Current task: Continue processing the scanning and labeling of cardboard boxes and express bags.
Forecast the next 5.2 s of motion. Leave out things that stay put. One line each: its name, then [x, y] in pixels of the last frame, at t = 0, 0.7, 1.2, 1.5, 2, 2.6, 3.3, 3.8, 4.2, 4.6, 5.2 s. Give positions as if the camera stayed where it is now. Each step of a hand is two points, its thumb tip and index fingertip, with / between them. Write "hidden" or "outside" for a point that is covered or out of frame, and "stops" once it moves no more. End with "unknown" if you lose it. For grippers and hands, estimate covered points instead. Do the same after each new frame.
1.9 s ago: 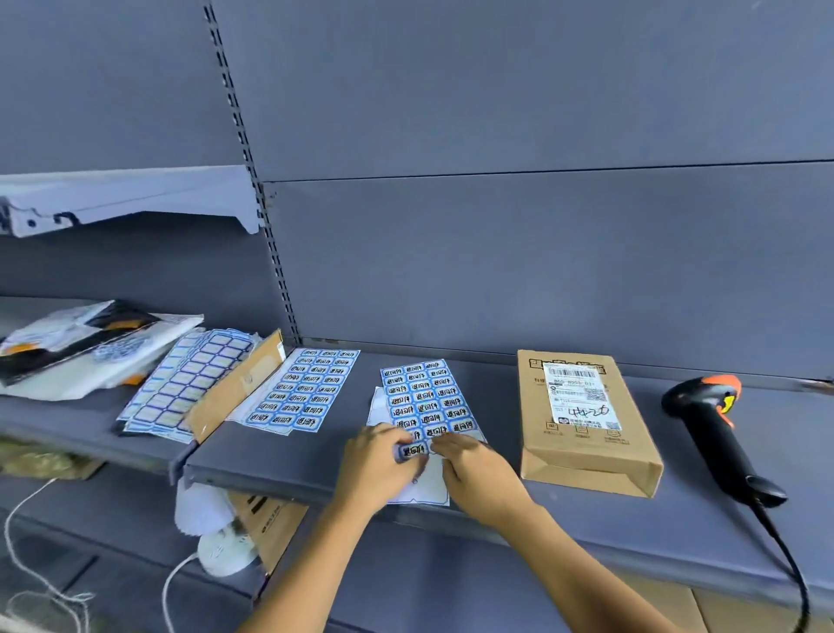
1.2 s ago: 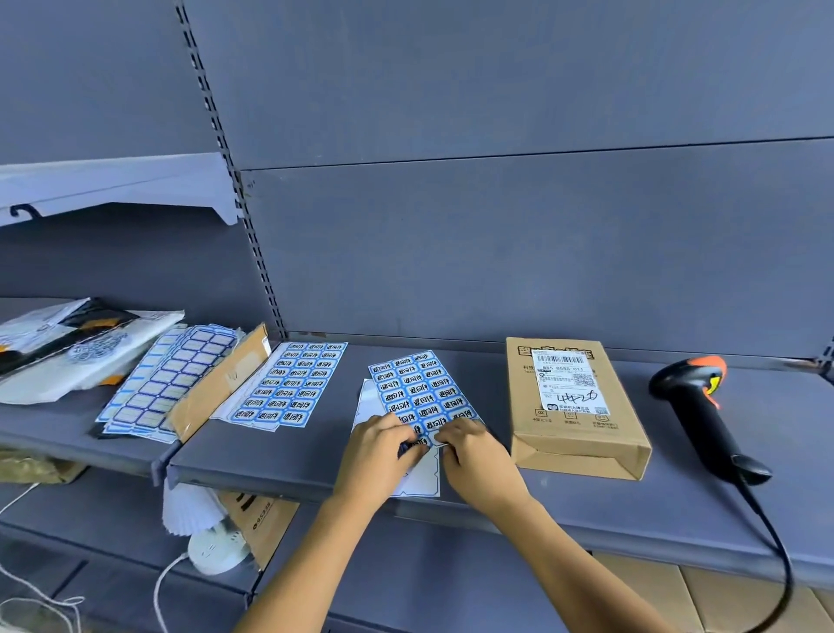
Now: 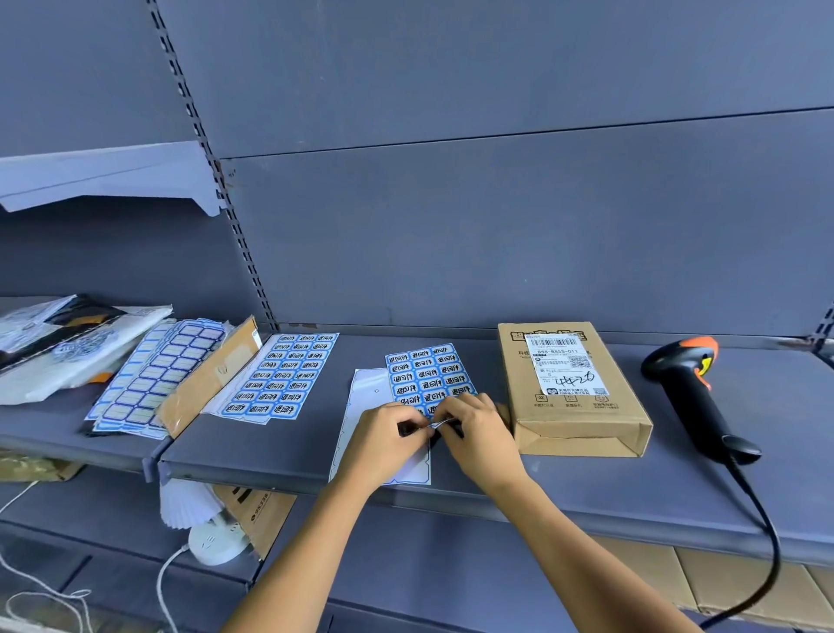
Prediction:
sheet of blue-bordered stickers: [431, 381] [428, 382] [441, 376] [454, 370] [480, 352] [472, 349] [476, 360] [465, 365] [457, 370] [445, 372] [444, 382]
small blue-bordered sticker: hidden hidden [432, 414] [431, 405] hidden hidden hidden [431, 401] [414, 401] [404, 395] [470, 394]
small blue-bordered sticker: hidden hidden hidden [480, 370] [489, 367] [480, 365] [488, 370] [482, 366] [480, 368] [469, 373] [467, 389]
left hand: [430, 430]/[432, 432] [429, 425]/[433, 432] [439, 408]/[436, 411] [446, 402]/[435, 399] [446, 412]/[444, 415] [440, 411]/[441, 420] [439, 411]/[446, 414] [421, 401]/[430, 406] [401, 400]/[413, 402] [390, 397]/[397, 401] [470, 398]/[467, 400]
right hand: [445, 420]/[440, 416] [443, 420]/[445, 417] [453, 394]/[459, 412] [449, 401]/[454, 409] [452, 405]/[460, 432] [451, 408]/[453, 422] [453, 407]/[456, 419] [450, 406]/[454, 420] [450, 406]/[458, 424] [448, 408]/[455, 425] [482, 394]/[493, 405]

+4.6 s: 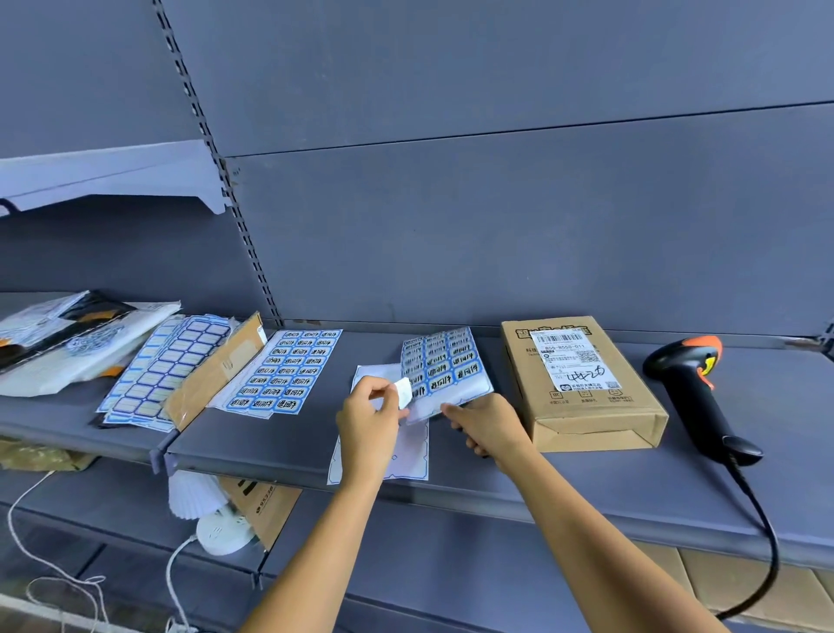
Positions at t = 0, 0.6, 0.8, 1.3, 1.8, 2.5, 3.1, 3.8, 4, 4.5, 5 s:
brown cardboard box with shipping label: [581, 380] [581, 380] [581, 380] [581, 380] [572, 377] [562, 382] [570, 381] outside hidden hidden hidden
small blue-bordered sticker: [403, 392] [467, 391] [486, 385] [635, 385] [639, 400] [607, 404] [612, 407] hidden hidden hidden hidden
small blue-bordered sticker: [468, 371] [466, 386] [465, 392] [463, 405] [463, 405] [463, 405] hidden hidden hidden hidden hidden
left hand: [389, 393]/[396, 398] [467, 395]/[464, 397] [486, 395]/[483, 396] [541, 400]/[548, 403] [629, 444]/[611, 422] [530, 372]/[514, 355] [490, 380]/[488, 369] outside outside unknown
right hand: [447, 405]/[453, 422] [480, 391]/[489, 402] [497, 385]/[506, 400] [665, 386]/[669, 405] [654, 396]/[663, 413] [627, 388]/[630, 414] [617, 402]/[611, 400] unknown

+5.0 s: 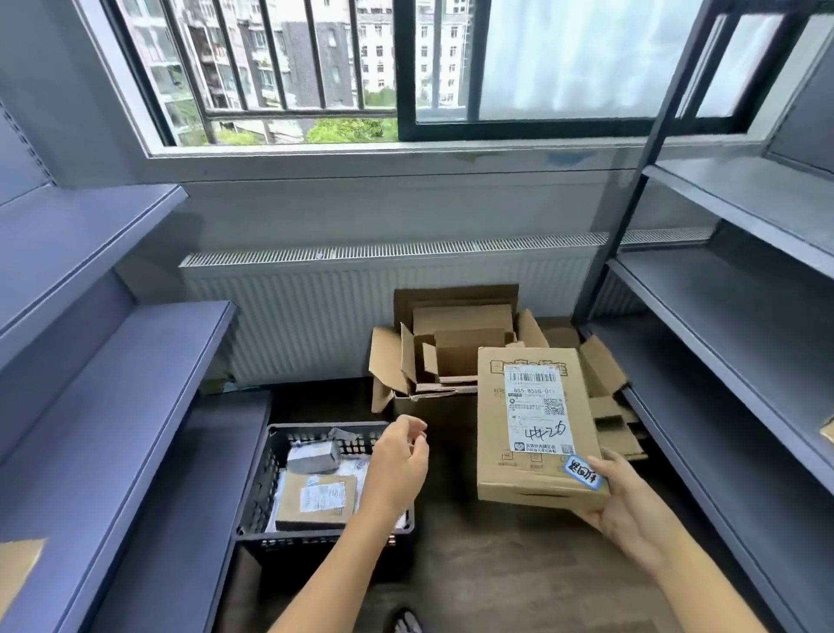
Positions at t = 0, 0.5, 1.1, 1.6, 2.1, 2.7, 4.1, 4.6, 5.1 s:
brown cardboard box with shipping label: [538, 426] [407, 305] [311, 307] [301, 335] [330, 430] [362, 447] [330, 464] hidden hidden
small blue-bordered sticker: [584, 472] [444, 331] [339, 315] [330, 347] [362, 430] [393, 439] hidden hidden hidden
left hand: [420, 433]/[428, 424] [340, 344]/[344, 341] [285, 382]/[282, 381] [321, 368]/[307, 391] [355, 449]/[347, 478] [383, 464]/[372, 479] outside outside outside
right hand: [582, 462]/[572, 445] [440, 321]/[437, 316] [334, 309]/[322, 312] [323, 339]/[310, 348] [346, 398]/[346, 391] [367, 438]/[367, 434] [308, 579]/[308, 571] outside outside

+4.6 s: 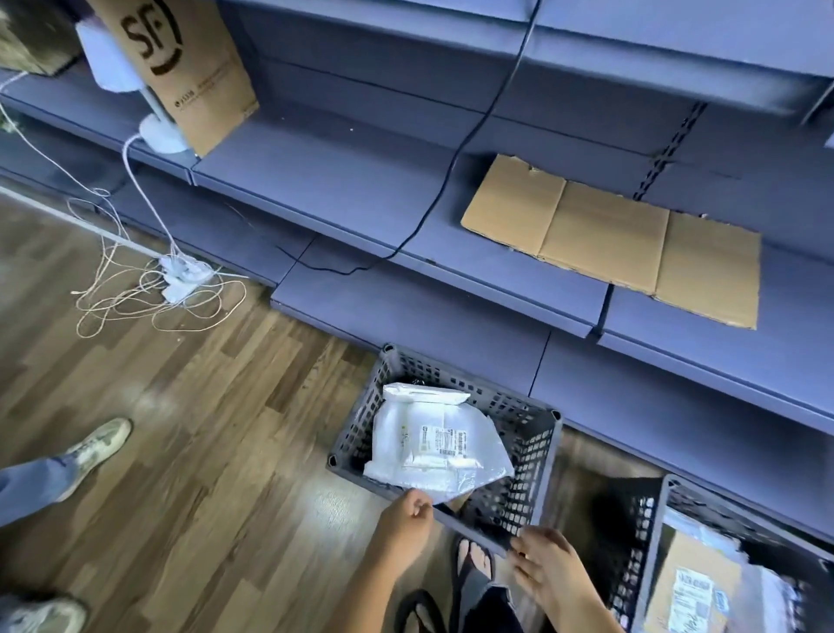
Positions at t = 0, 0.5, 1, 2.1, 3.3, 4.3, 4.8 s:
white plastic express bag: [438, 449] [438, 449] [433, 447] [300, 262] outside outside outside
left hand: [426, 505]/[434, 507] [406, 454]/[412, 457] [407, 453]/[413, 454] [174, 300]/[187, 296] outside outside outside
right hand: [518, 534]/[514, 530] [456, 429]/[467, 444] [451, 439]/[475, 453] [354, 294]/[355, 271] outside outside outside

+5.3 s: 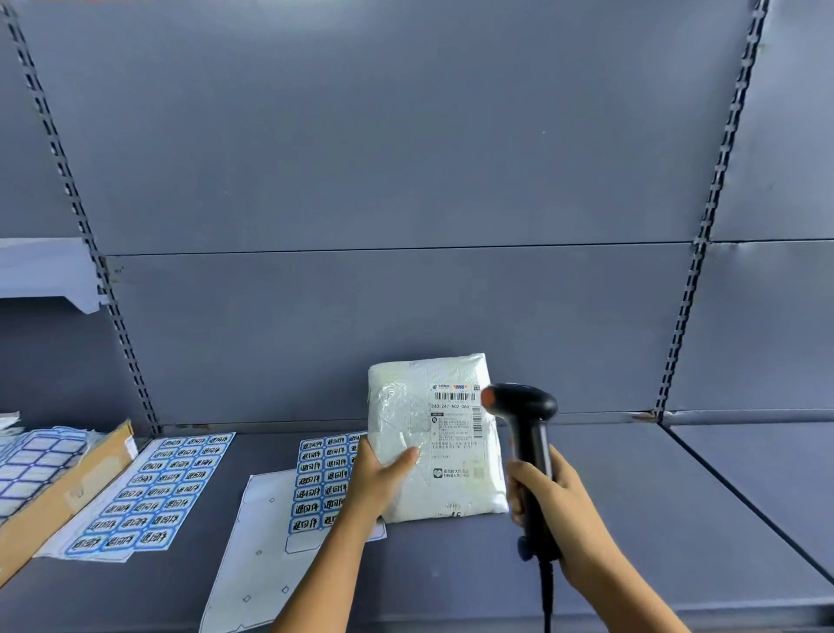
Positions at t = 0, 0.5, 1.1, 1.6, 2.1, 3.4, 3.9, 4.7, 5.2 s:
sheet of blue-bordered stickers: [326, 486] [326, 486] [326, 486] [326, 486] [326, 486] [336, 483] [344, 473] [354, 479] [352, 474]
white plastic express bag: [435, 437] [430, 438] [437, 439] [437, 438] [487, 483] stops
black and orange barcode scanner: [529, 457] [507, 458] [576, 452] [582, 473] stops
small blue-bordered sticker: hidden hidden hidden hidden [367, 514] [362, 506] [351, 508] [354, 514] [350, 508]
left hand: [418, 452]/[399, 438] [417, 452]/[394, 435] [419, 452]/[393, 436] [419, 450]/[394, 436] [337, 482]/[344, 476] [369, 529]/[357, 497] [354, 518]/[346, 495] [356, 512]/[351, 519] [345, 512]/[350, 518]
right hand: [503, 470]/[516, 475] [484, 461]/[497, 470] [561, 466]/[571, 454] [509, 458]/[531, 426] [517, 474]/[519, 478] [374, 528]/[385, 520] [365, 515]/[376, 503] [362, 515]/[371, 506] [370, 524]/[354, 497]

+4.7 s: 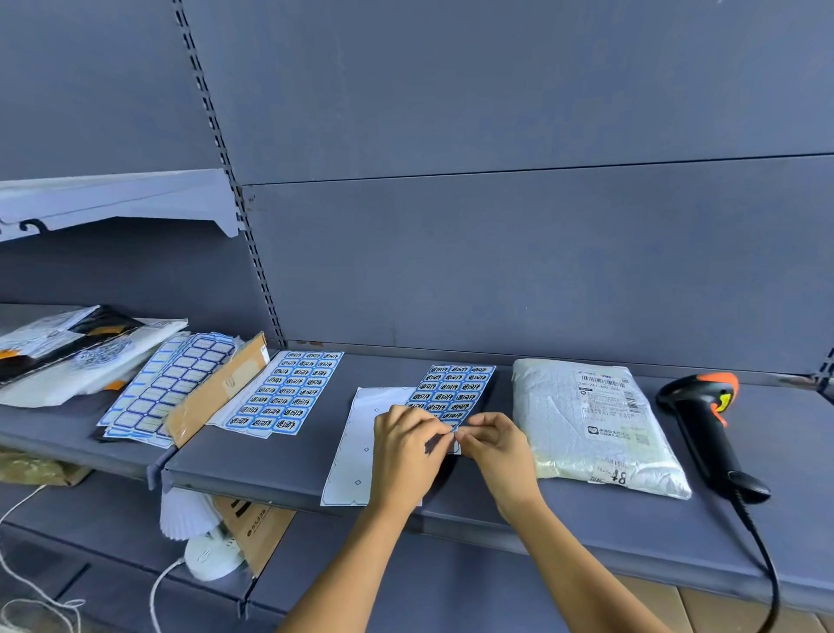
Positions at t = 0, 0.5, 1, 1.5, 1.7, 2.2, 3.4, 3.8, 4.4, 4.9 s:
sheet of blue-bordered stickers: [451, 399] [450, 395] [442, 402] [418, 406] stops
white plastic express bag: [594, 426] [594, 426] [594, 426] [594, 426] [594, 426] [587, 420] [585, 416] [560, 420] [568, 416] [640, 449]
small blue-bordered sticker: [451, 429] [447, 424] [435, 422] [449, 397] [472, 398] [634, 428] [665, 462] [604, 461] [593, 470] [708, 550]
left hand: [453, 428]/[448, 434] [443, 427]/[447, 432] [427, 419]/[431, 426] [445, 403]/[439, 402] [470, 407]/[466, 398] [551, 424]/[549, 417] [617, 460]/[622, 436] [543, 446]/[547, 424] [492, 439]/[493, 419] [558, 499]/[553, 465]
right hand: [458, 432]/[467, 426] [465, 442]/[452, 415] [466, 446]/[455, 423] [459, 389]/[460, 411] [478, 402]/[479, 409] [654, 439]/[659, 442] [707, 444]/[702, 454] [609, 420]/[619, 428] [625, 425]/[618, 417] [742, 476]/[754, 475]

